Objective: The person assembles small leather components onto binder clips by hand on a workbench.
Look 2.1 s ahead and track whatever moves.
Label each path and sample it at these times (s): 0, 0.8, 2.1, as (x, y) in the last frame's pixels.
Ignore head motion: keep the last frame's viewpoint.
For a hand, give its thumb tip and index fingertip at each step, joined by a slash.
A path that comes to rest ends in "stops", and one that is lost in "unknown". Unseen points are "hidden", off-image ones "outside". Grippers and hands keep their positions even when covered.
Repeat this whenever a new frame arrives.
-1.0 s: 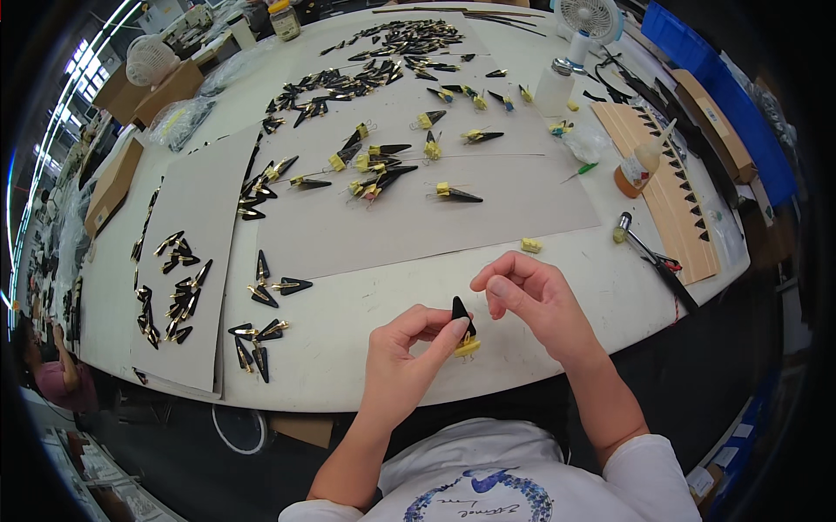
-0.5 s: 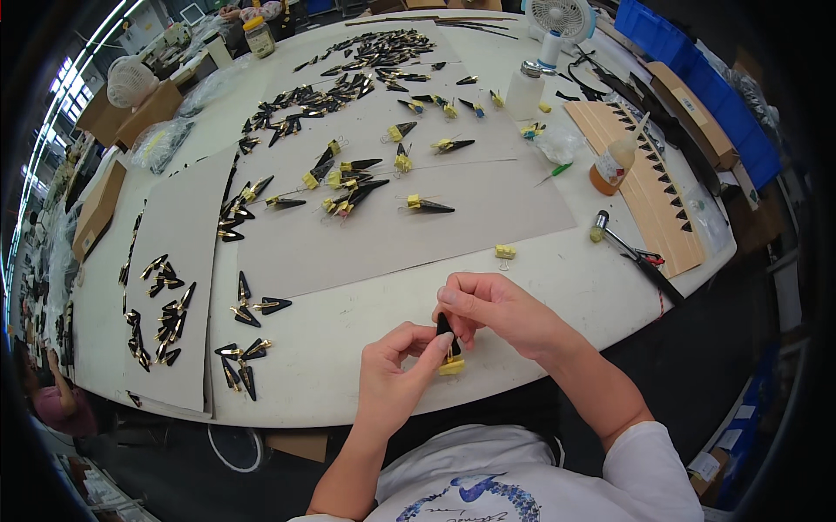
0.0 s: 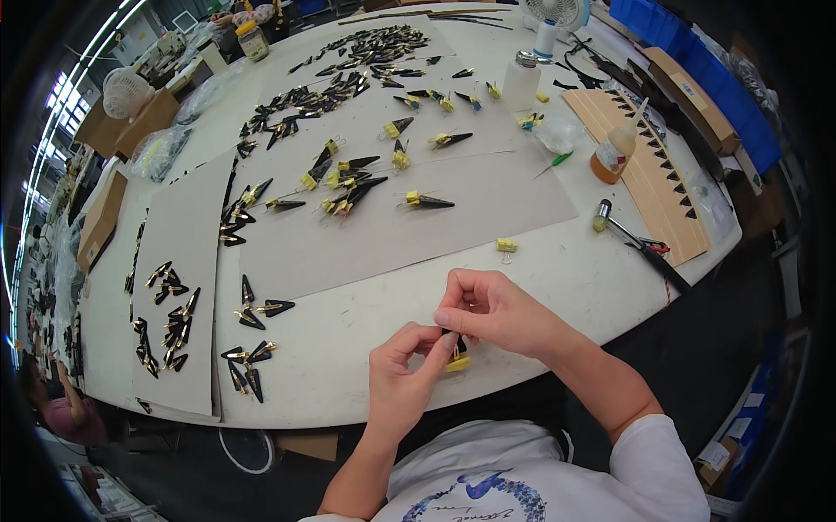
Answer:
black leather piece with yellow binder clip: (456, 350) (432, 346) (445, 332)
left hand: (449, 339)/(452, 336) (420, 325)/(422, 323) (434, 327)/(435, 330)
right hand: (438, 313)/(450, 321) (441, 345)/(449, 337) (433, 298)/(435, 307)

